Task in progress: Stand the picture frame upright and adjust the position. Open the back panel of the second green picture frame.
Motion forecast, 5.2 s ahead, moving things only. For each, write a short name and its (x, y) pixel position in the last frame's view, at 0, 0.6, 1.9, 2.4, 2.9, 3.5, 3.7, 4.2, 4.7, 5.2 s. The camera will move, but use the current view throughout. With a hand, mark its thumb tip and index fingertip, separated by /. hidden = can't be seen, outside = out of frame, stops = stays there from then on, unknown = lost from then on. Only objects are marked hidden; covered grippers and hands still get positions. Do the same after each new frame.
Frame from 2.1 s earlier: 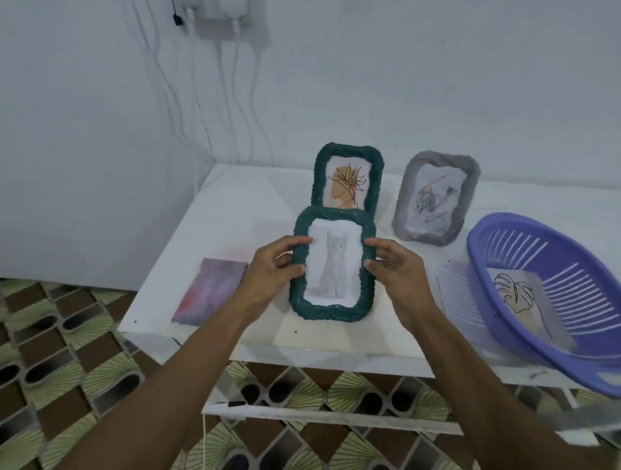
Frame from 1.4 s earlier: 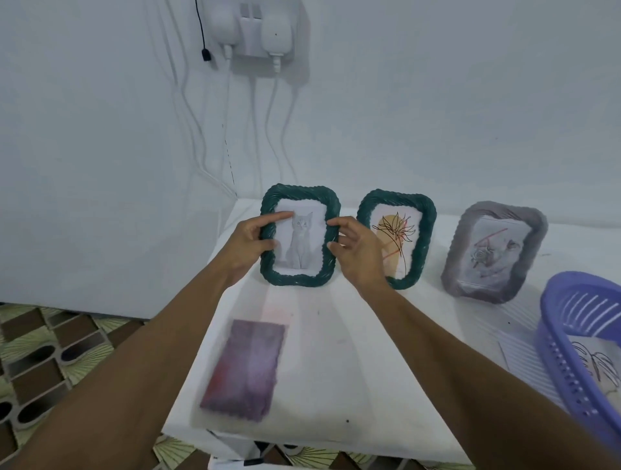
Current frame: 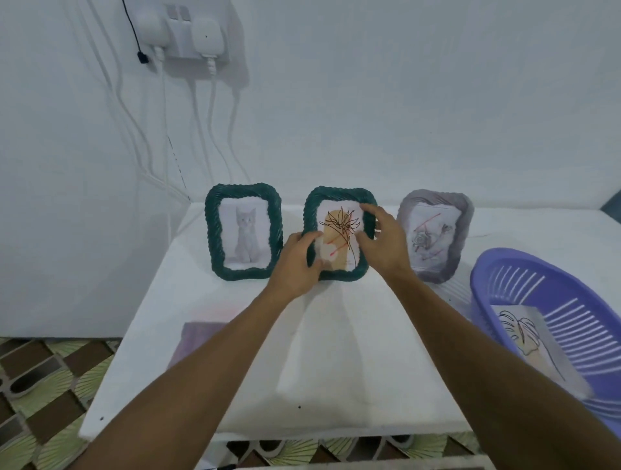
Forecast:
green picture frame with plant drawing: (341, 234) (360, 283) (372, 347) (368, 362) (363, 354) (363, 354) (363, 354) (365, 356) (373, 369) (373, 371)
brown cardboard back panel: hidden hidden (368, 345) (362, 357) (360, 352) (361, 352) (360, 352) (361, 351) (366, 359) (365, 359)
paper with spiky flower drawing: (340, 235) (357, 280) hidden hidden hidden hidden hidden hidden hidden hidden
left hand: (321, 260)/(320, 232) (335, 289)/(337, 255) (336, 373)/(338, 339) (325, 369)/(319, 331) (331, 306)/(329, 284) (332, 303)/(330, 285) (332, 302)/(330, 284) (332, 317)/(324, 287) (349, 419)/(343, 389) (343, 413)/(342, 401)
right hand: (358, 232)/(361, 206) (391, 253)/(391, 231) (379, 365)/(375, 336) (385, 351)/(382, 332) (386, 309)/(386, 287) (381, 303)/(385, 286) (381, 302)/(385, 287) (391, 317)/(388, 302) (402, 418)/(401, 392) (397, 418)/(396, 397)

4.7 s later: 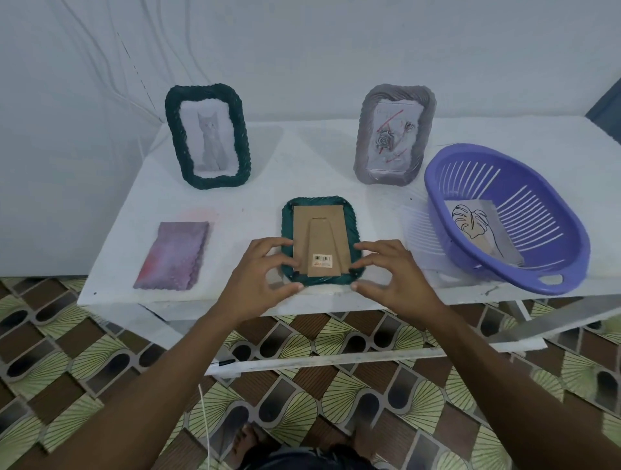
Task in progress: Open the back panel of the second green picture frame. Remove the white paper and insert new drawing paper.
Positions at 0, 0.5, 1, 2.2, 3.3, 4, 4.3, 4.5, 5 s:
brown cardboard back panel: (321, 240) (321, 240) (321, 240) (315, 227) (237, 244) (242, 247) stops
paper with spiky flower drawing: hidden hidden hidden hidden (321, 239) (312, 233) (317, 217) (337, 205) (409, 216)
purple plastic basket: (506, 218) (506, 218) (506, 218) (506, 218) (506, 218) (506, 218) (506, 218) (506, 218) (519, 212)
left hand: (303, 285)/(300, 264) (301, 283)/(300, 274) (301, 283)/(299, 275) (333, 242)/(324, 211) (297, 236)/(288, 212) (303, 235)/(300, 206) (309, 223)/(313, 197) (328, 209)/(333, 181) (395, 220)/(393, 193)
right hand: (351, 285)/(352, 266) (348, 287)/(347, 271) (349, 285)/(347, 272) (357, 231)/(351, 227) (355, 233)/(352, 224) (355, 233)/(351, 224) (362, 223)/(356, 212) (395, 195)/(393, 181) (466, 200)/(457, 183)

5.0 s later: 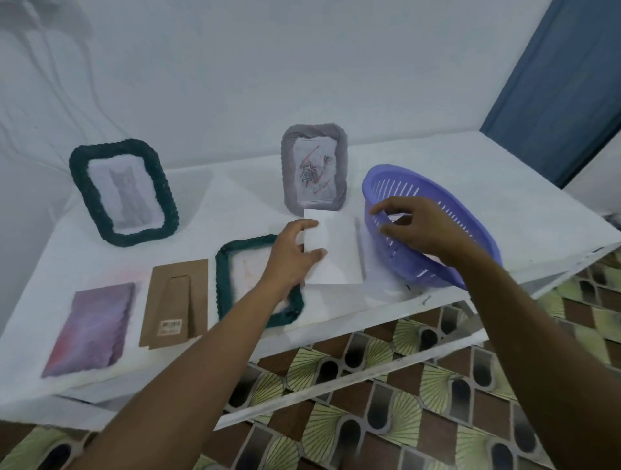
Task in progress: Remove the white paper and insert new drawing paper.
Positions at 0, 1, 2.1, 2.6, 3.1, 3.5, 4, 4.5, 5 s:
paper with spiky flower drawing: (333, 247) (355, 263) stops
paper with monstera leaf drawing: hidden hidden (396, 243) (404, 243) (329, 197) (255, 267) (255, 282) stops
purple plastic basket: (430, 227) (423, 230) (419, 233) (418, 233) (424, 235) stops
left hand: (325, 250)/(319, 225) (356, 263)/(351, 241) (370, 226)/(363, 207) (371, 227)/(363, 209) (305, 202)/(302, 182) (237, 262)/(240, 247) (237, 277)/(230, 255) (238, 280)/(230, 253) (239, 278)/(225, 250)
right hand: (380, 224)/(370, 210) (362, 234)/(358, 218) (382, 248)/(386, 225) (394, 231)/(399, 215) (350, 191)/(349, 164) (278, 254)/(275, 246) (276, 269)/(275, 258) stops

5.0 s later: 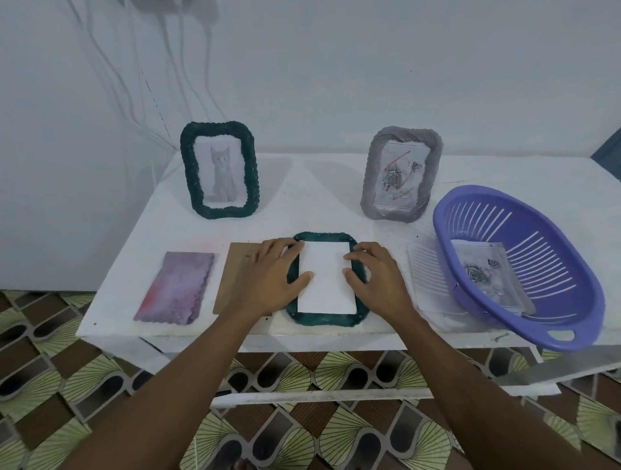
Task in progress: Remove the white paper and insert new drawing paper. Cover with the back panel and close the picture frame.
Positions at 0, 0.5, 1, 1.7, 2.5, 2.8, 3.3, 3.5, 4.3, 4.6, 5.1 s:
brown cardboard back panel: (241, 276) (251, 281) (252, 269) (330, 266) (325, 278) stops
left hand: (310, 270)/(299, 240) (263, 294)/(249, 266) (258, 284)/(249, 253) (311, 264)/(316, 240) (307, 273)/(308, 258) (307, 273)/(303, 255) (308, 274)/(306, 255) (305, 256)/(303, 239) (301, 245)/(304, 239) (300, 244)/(302, 233) (303, 311)/(302, 288)
right hand: (346, 270)/(346, 258) (351, 264)/(351, 254) (353, 261)/(352, 249) (357, 253)/(353, 245) (349, 270)/(345, 262) (349, 271)/(346, 262) (346, 270)/(345, 266) (350, 253)/(348, 249) (344, 247)/(344, 241) (350, 244)/(351, 230) (353, 309)/(349, 290)

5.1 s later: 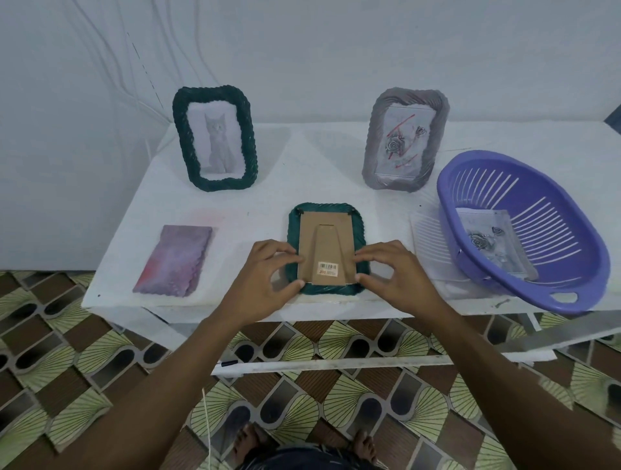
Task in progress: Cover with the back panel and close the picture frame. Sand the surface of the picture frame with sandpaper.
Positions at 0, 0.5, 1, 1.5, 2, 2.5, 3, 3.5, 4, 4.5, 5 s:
green picture frame with plant drawing: (326, 248) (327, 248) (286, 245) (284, 242) (281, 221) (223, 233) (314, 241) (314, 248) stops
brown cardboard back panel: (326, 248) (327, 248) (286, 244) (284, 239) (279, 224) hidden hidden hidden hidden hidden hidden
paper with monstera leaf drawing: hidden hidden hidden hidden hidden (229, 232) (315, 239) (315, 245) stops
purple-pink sanding cloth: (174, 261) (174, 261) (174, 261) (174, 261) (174, 261) (174, 261) (174, 261) (174, 261) (199, 250) (297, 227) (306, 227)
left hand: (304, 280)/(303, 258) (306, 280)/(303, 264) (265, 272)/(265, 257) (338, 261)/(333, 231) (303, 228)/(301, 203) (200, 221)/(215, 203) (287, 251)/(289, 225) (253, 248)/(249, 226) (201, 255)/(209, 236) (304, 235)/(308, 219) (311, 233)/(316, 218)
right hand: (354, 278)/(351, 259) (349, 279)/(349, 259) (309, 276)/(309, 251) (363, 248)/(361, 233) (350, 234)/(347, 222) (275, 237)/(270, 223) (345, 237)/(344, 219) (342, 246)/(340, 232) stops

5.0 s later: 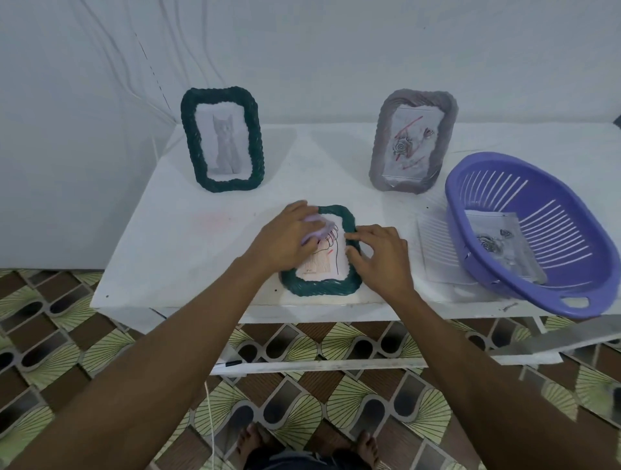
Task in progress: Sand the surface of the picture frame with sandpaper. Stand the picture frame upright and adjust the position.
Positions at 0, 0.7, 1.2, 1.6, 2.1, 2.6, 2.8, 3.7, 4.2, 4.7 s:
green picture frame with plant drawing: (321, 250) (322, 250) (323, 250) (323, 250) (322, 250) (322, 250) (322, 251) (321, 191) (324, 142) (321, 138)
paper with monstera leaf drawing: (322, 249) (323, 249) (323, 249) (323, 249) (322, 248) (321, 249) (322, 249) (321, 190) (324, 143) (321, 139)
purple-pink sanding cloth: (313, 229) (310, 228) (296, 244) (296, 245) (216, 239) (203, 249) (181, 245) (181, 245) (181, 245) hidden
left hand: (318, 235)/(322, 220) (311, 234)/(318, 220) (296, 252)/(309, 235) (299, 255)/(310, 248) (216, 246)/(222, 233) (225, 262)/(213, 225) (260, 254)/(246, 220) (295, 203)/(308, 174) (303, 156)/(315, 122) (301, 151)/(314, 117)
right hand: (349, 247)/(347, 235) (348, 247)/(347, 233) (348, 247)/(347, 233) (349, 247)/(348, 233) (349, 248)/(348, 234) (349, 248)/(348, 235) (349, 248)/(347, 234) (352, 191)/(351, 169) (354, 148)/(347, 130) (351, 141)/(344, 123)

